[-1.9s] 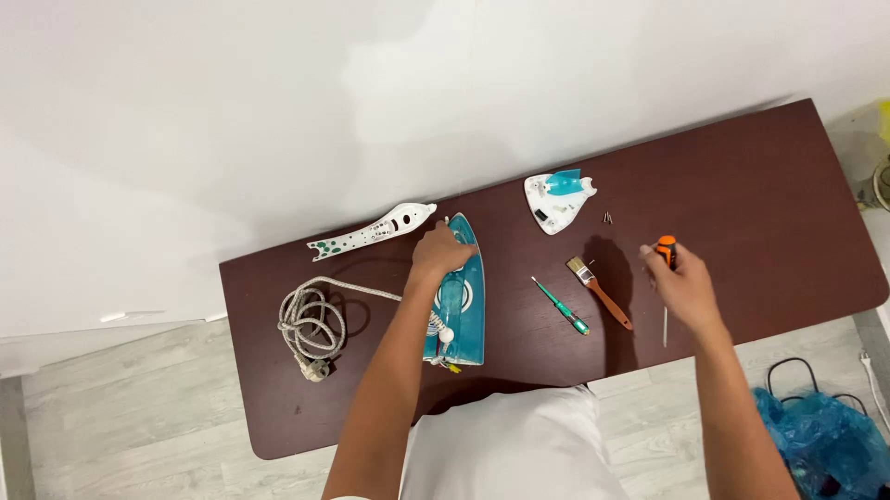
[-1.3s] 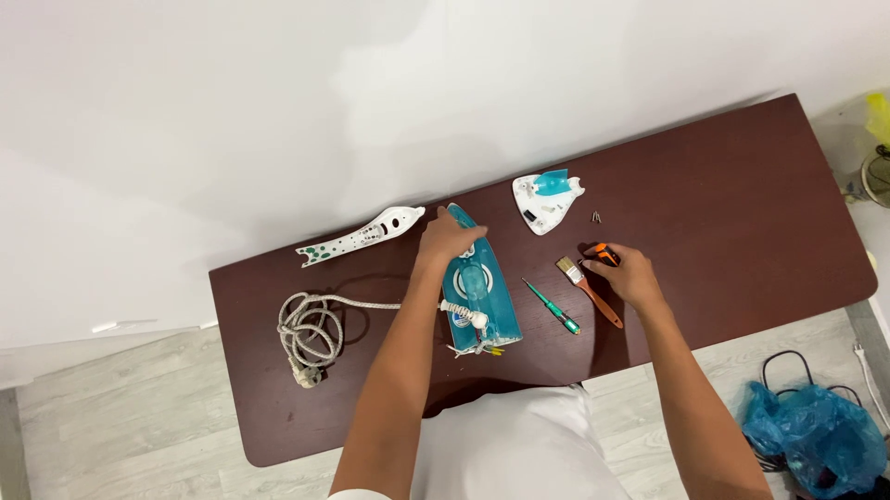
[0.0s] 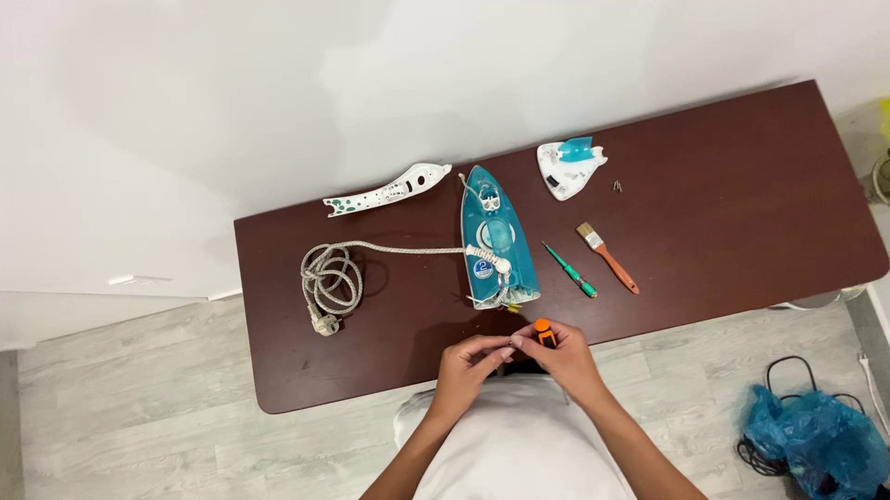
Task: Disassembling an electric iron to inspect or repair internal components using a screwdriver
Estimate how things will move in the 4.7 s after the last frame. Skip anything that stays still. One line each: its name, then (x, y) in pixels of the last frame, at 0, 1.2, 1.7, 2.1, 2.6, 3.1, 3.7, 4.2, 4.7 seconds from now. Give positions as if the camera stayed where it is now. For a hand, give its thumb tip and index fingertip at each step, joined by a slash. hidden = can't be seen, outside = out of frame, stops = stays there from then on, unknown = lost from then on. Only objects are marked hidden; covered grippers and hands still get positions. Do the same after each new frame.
orange and black screwdriver: (547, 337) (601, 354) (574, 349) (574, 335) (552, 362) (564, 358) (562, 357) (566, 355) (575, 359)
left hand: (508, 350)/(513, 342) (496, 344)/(499, 342) (484, 333)/(486, 330) (487, 325)/(490, 322) (484, 318)/(491, 311) (487, 319)/(494, 317) (486, 317)/(496, 316) (485, 319)/(492, 317) (477, 312)/(467, 287)
right hand: (514, 339)/(514, 339) (602, 348)/(597, 342) (579, 342)/(574, 346) (581, 328)/(574, 333) (545, 372)/(537, 350) (562, 362)/(551, 346) (560, 361)/(549, 346) (562, 359)/(552, 342) (574, 363)/(563, 348)

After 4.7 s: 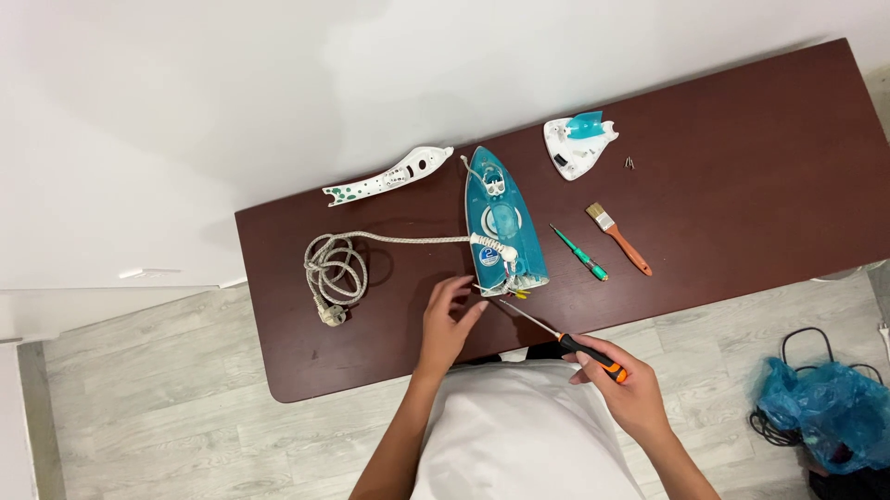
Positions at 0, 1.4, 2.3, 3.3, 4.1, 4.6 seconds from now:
orange and black screwdriver: (584, 351) (555, 333) (535, 323) (524, 324) hidden hidden
left hand: (483, 303)/(472, 278) (528, 326)/(522, 300) (524, 319)/(522, 300) (520, 321)/(518, 300) (510, 312)/(516, 299) (492, 300)/(485, 281)
right hand: (582, 356)/(571, 339) (548, 336)/(538, 323) (529, 326)/(523, 312) (517, 320)/(518, 314) (518, 293)/(516, 294) (509, 288)/(514, 293)

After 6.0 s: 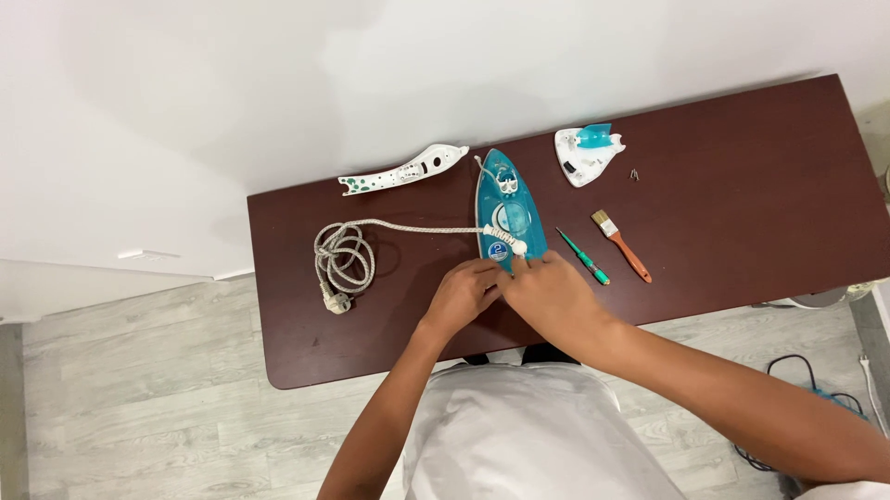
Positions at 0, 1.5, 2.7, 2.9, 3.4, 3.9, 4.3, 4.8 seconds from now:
right hand: (523, 279)/(524, 295) (520, 280)/(527, 295) (505, 289)/(523, 291) (501, 290)/(521, 287) (528, 279)/(523, 289) (524, 282)/(524, 295) (530, 282)/(529, 285) (513, 276)/(536, 282)

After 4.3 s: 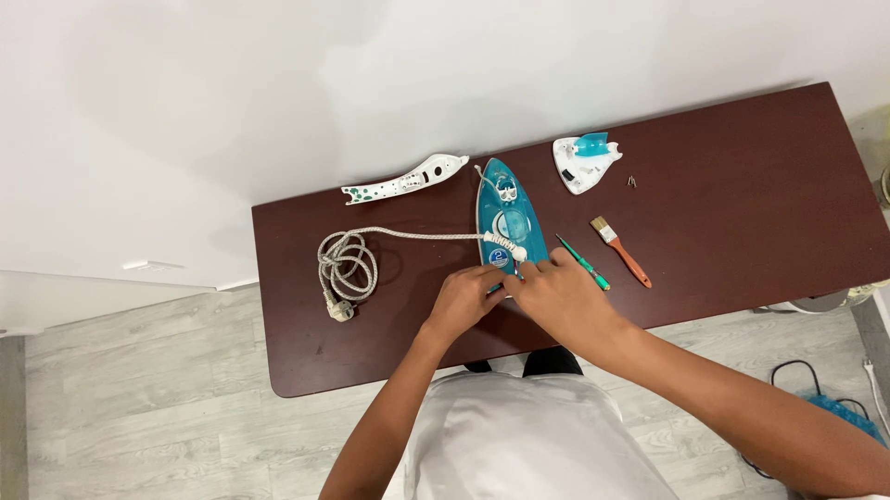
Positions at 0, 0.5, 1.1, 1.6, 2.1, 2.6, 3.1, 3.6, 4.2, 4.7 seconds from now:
orange and black screwdriver: hidden hidden hidden hidden hidden hidden (509, 289) (604, 288) (552, 309) (545, 302)
right hand: (530, 287)/(529, 290) (513, 282)/(535, 287) (513, 286)/(535, 291) (513, 288)/(520, 296) (504, 285)/(533, 292) (511, 296)/(518, 287) (509, 292)/(521, 292) (604, 277)/(608, 269) (529, 309)/(528, 288) (524, 297)/(523, 286)

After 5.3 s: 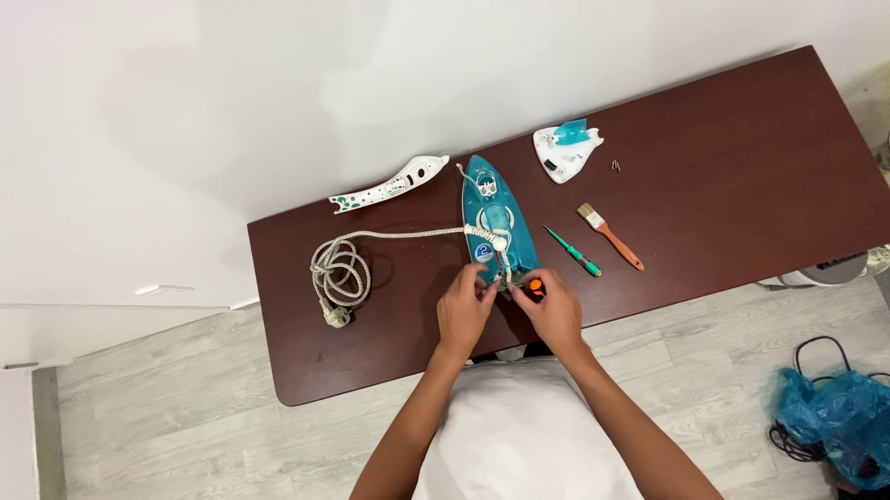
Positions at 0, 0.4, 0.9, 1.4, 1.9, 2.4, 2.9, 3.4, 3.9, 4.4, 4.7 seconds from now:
orange and black screwdriver: (537, 289) (544, 276) (543, 270) (545, 265) (550, 271) (545, 271) (573, 250) (594, 153) (591, 152) (595, 242) (563, 266)
left hand: (496, 286)/(485, 271) (504, 286)/(488, 237) (508, 285)/(496, 256) (513, 276)/(494, 258) (516, 277)/(500, 256) (511, 272)/(498, 252) (516, 268)/(499, 255) (525, 256)/(504, 247) (527, 256)/(505, 249) (527, 262)/(504, 243) (520, 260)/(502, 249)
right hand: (512, 288)/(524, 282) (515, 283)/(538, 252) (517, 276)/(535, 252) (520, 279)/(536, 259) (532, 277)/(536, 243) (531, 273)/(529, 243) (551, 263)/(546, 233) (581, 160)/(575, 152) (577, 159)/(575, 153) (562, 248)/(562, 237) (542, 263)/(539, 256)

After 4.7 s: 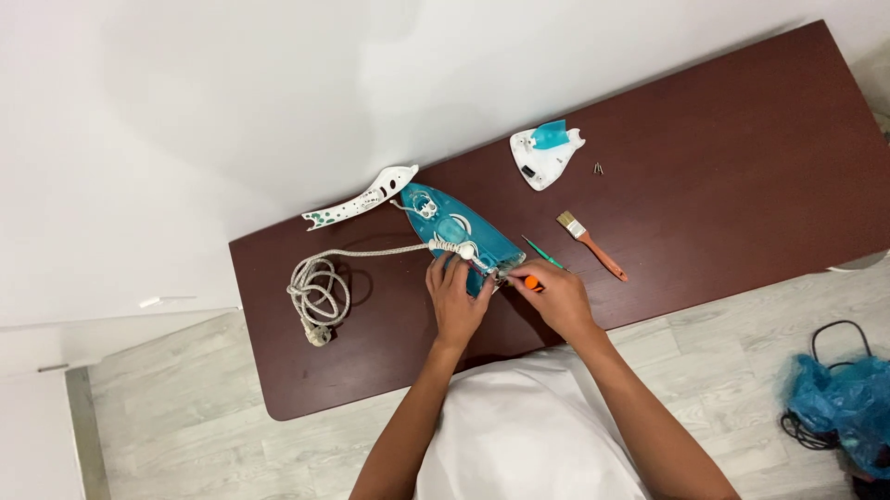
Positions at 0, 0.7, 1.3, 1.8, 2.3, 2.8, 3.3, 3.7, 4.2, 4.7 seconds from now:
orange and black screwdriver: (535, 285) (520, 286) (526, 280) (527, 277) (528, 274) (526, 275) (523, 269) (523, 264) (525, 257) (541, 257)
right hand: (513, 282)/(510, 275) (511, 276)/(508, 279) (506, 273)/(502, 269) (505, 277)/(504, 269) (509, 276)/(503, 266) (507, 275)/(505, 266) (508, 272)/(505, 262) (511, 270)/(508, 259) (510, 267)/(513, 253) (522, 261)/(520, 250)

